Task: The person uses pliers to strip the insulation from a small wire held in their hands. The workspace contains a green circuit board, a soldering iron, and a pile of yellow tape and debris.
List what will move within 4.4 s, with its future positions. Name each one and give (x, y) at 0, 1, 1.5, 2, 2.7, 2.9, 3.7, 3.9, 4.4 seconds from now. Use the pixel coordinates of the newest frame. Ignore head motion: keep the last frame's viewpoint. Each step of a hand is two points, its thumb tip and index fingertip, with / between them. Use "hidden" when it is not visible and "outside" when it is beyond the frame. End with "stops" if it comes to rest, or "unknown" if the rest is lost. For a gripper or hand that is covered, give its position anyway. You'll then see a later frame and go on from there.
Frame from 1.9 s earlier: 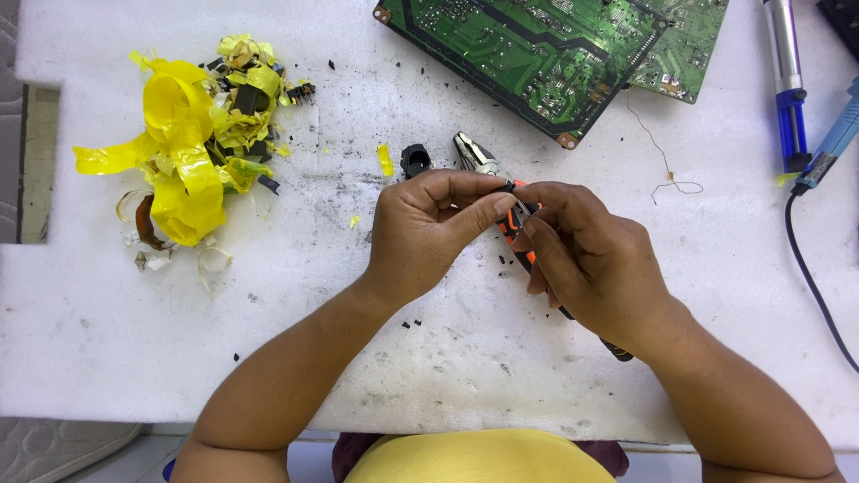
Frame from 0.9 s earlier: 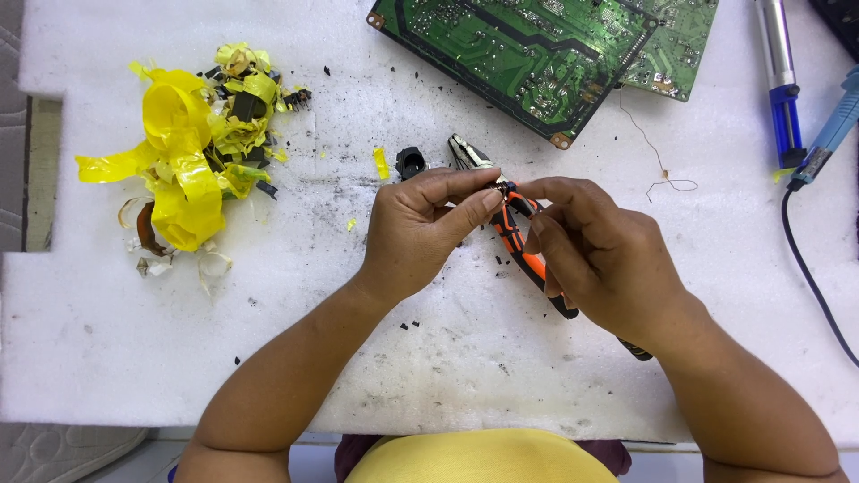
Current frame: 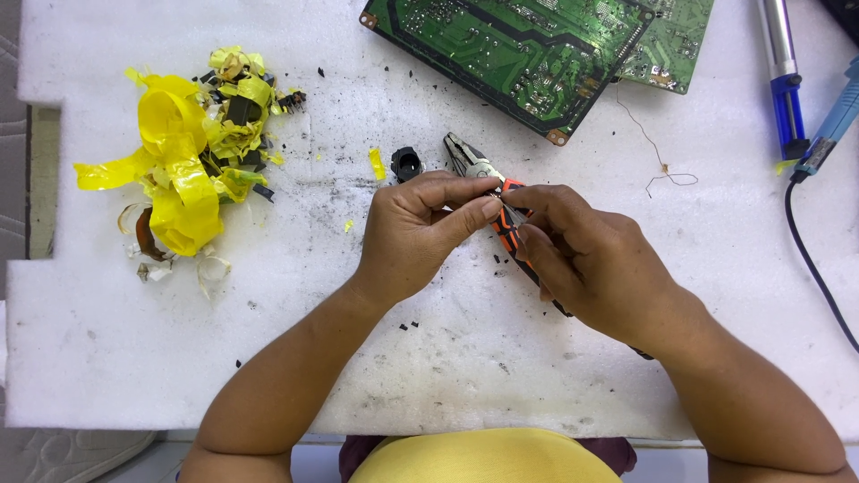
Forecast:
screwdriver with black and yellow handle: (640, 353) (650, 352) (642, 349) (606, 346) (601, 340) (607, 332) (590, 342) (585, 345) (584, 335)
left hand: (494, 208)/(494, 180) (492, 206)/(497, 178) (492, 207)/(498, 175) (488, 202)/(488, 171) (490, 202)/(487, 173) (485, 199)/(485, 174) (479, 196)/(474, 165) stops
right hand: (529, 236)/(510, 199) (537, 246)/(513, 190) (533, 234)/(509, 189) (522, 225)/(505, 173) (527, 216)/(507, 175) (541, 206)/(512, 175) (527, 208)/(501, 174) (521, 212)/(500, 165) (519, 210)/(500, 170)

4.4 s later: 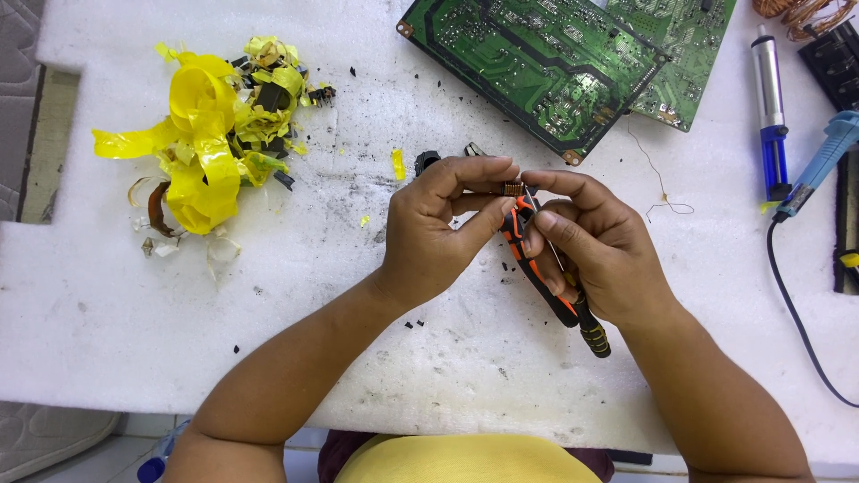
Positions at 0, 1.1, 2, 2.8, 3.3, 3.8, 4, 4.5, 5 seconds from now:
small black copper-wound coil component: (514, 189) (517, 191) (518, 182) (518, 190) (519, 194) (518, 200) (516, 206) (514, 204) (505, 210)
screwdriver with black and yellow handle: (595, 338) (592, 338) (584, 339) (596, 343) (590, 343) (590, 346) (594, 349) (603, 345) (614, 351)
left hand: (510, 204)/(506, 167) (516, 209)/(512, 178) (505, 191)/(507, 176) (507, 195)/(509, 186) (505, 190)/(507, 187) (508, 191)/(501, 195) (513, 195)/(497, 201) (507, 192)/(496, 200) (508, 188)/(483, 207)
right hand: (542, 217)/(526, 179) (551, 211)/(527, 176) (548, 218)/(539, 158) (540, 230)/(522, 185) (545, 222)/(522, 177) (533, 234)/(516, 190) (534, 233)/(511, 198) (538, 232)/(519, 203) (531, 243)/(511, 213)

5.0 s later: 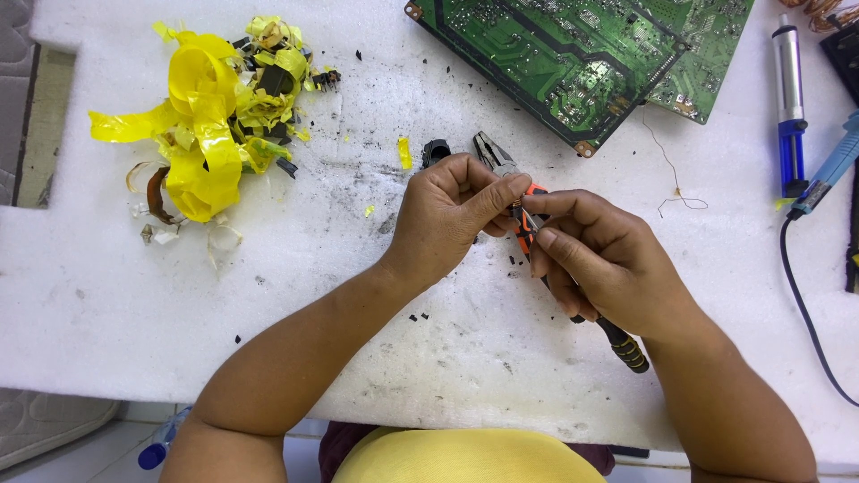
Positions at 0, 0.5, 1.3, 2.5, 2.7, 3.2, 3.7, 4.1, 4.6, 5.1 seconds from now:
screwdriver with black and yellow handle: (627, 350) (625, 346) (604, 339) (621, 348) (625, 349) (625, 349) (632, 353) stops
left hand: (522, 180)/(495, 199) (528, 186)/(508, 192) (519, 175)/(505, 187) (532, 194)/(496, 205) stops
right hand: (544, 237)/(523, 206) (542, 234)/(519, 205) (540, 223)/(513, 189) (535, 243)/(513, 216) (533, 247)/(513, 225) (533, 242)/(516, 237) (535, 251)/(517, 227) (533, 251)/(518, 238) (532, 251)/(515, 243) (533, 253)/(509, 229)

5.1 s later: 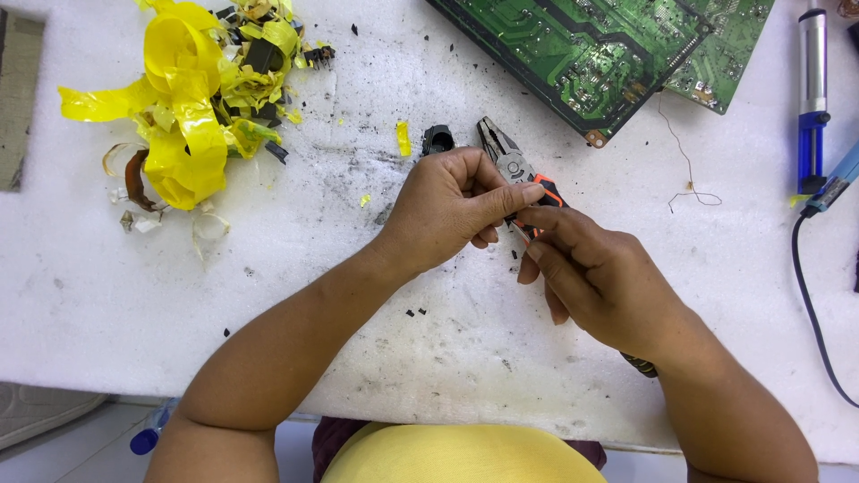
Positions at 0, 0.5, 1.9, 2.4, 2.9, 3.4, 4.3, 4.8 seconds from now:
small black copper-wound coil component: hidden hidden (528, 172) (535, 170) (538, 173) (540, 174) (544, 172) (549, 177)
screwdriver with black and yellow handle: (642, 365) (642, 366) (598, 343) (608, 339) (613, 338) (618, 340) (628, 339) (634, 345)
left hand: (538, 190)/(500, 204) (538, 196)/(499, 207) (519, 164)/(521, 167) (520, 173)/(531, 162) (522, 179)/(531, 171) (524, 180)/(536, 172) (529, 182)/(538, 168) (537, 192)/(542, 171)
right hand: (539, 251)/(513, 224) (538, 250)/(520, 234) (545, 216)/(537, 160) (556, 213)/(547, 156) (554, 218)/(549, 163) (558, 219)/(551, 166) (563, 223)/(557, 165) (563, 225)/(558, 172)

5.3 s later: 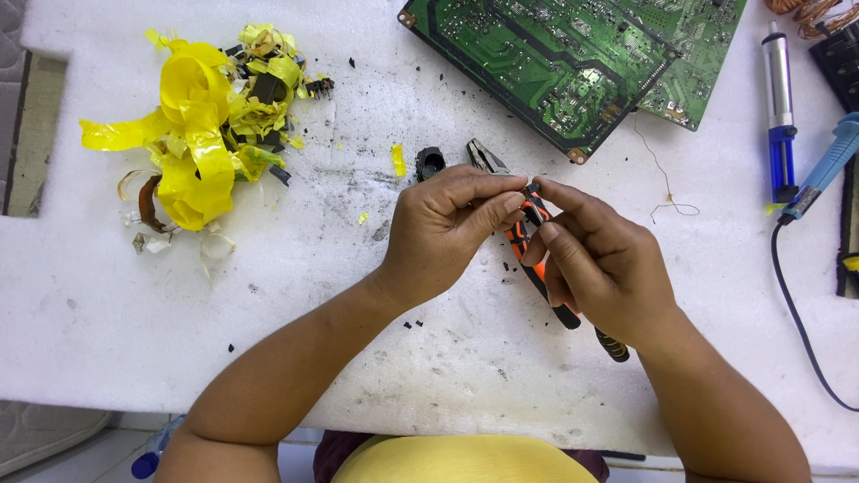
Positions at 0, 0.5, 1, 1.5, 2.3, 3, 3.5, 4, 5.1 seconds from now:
screwdriver with black and yellow handle: (612, 346) (612, 347) (609, 346) (610, 344) (612, 351) (621, 352) (632, 345) (605, 355) (605, 347)
right hand: (547, 233)/(533, 182) (552, 231)/(534, 186) (549, 229)/(535, 181) (547, 229)/(536, 184) (550, 229)/(532, 185) (551, 236)/(536, 195) (558, 228)/(535, 203) (551, 221)/(534, 169) (548, 223)/(535, 167)

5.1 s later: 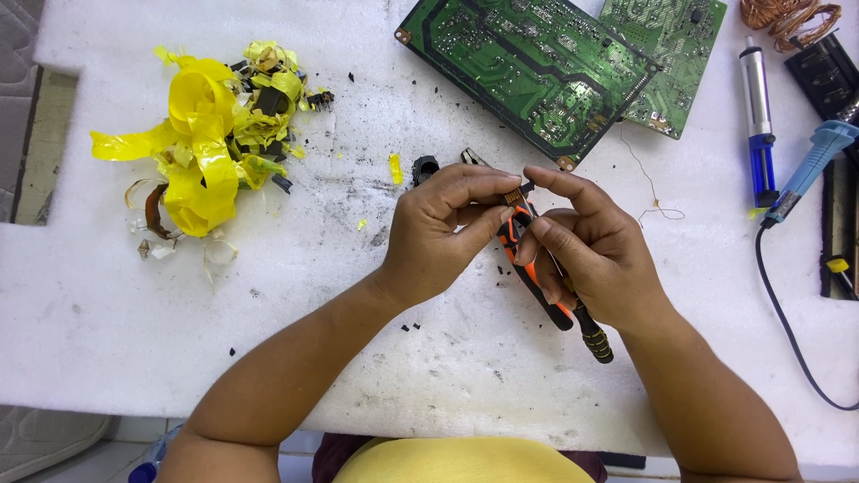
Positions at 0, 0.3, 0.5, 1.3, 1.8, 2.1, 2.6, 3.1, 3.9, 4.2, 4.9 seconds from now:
small black copper-wound coil component: (518, 193) (517, 197) (512, 192) (513, 199) (517, 228) (512, 240) (502, 239) (504, 240) stops
screwdriver with black and yellow handle: (596, 342) (599, 332) (601, 331) (598, 169) (564, 364) (559, 362) (551, 366) (555, 367) (557, 371) (558, 368) (572, 372)
left hand: (507, 210)/(515, 181) (512, 214)/(515, 187) (506, 205)/(507, 175) (506, 214)/(509, 184) (508, 240)/(508, 193) (502, 252)/(502, 215) (492, 249)/(489, 219) (492, 248)/(491, 226) (492, 254)/(491, 231) (490, 248)/(494, 227) (494, 254)/(492, 232)
right hand: (539, 224)/(526, 172) (543, 225)/(528, 177) (558, 215)/(537, 178) (605, 190)/(590, 171) (548, 264)/(539, 211) (544, 270)/(530, 222) (532, 277)/(521, 221) (532, 277)/(520, 222) (533, 277)/(517, 222) (533, 276)/(517, 221) (529, 277)/(511, 234)

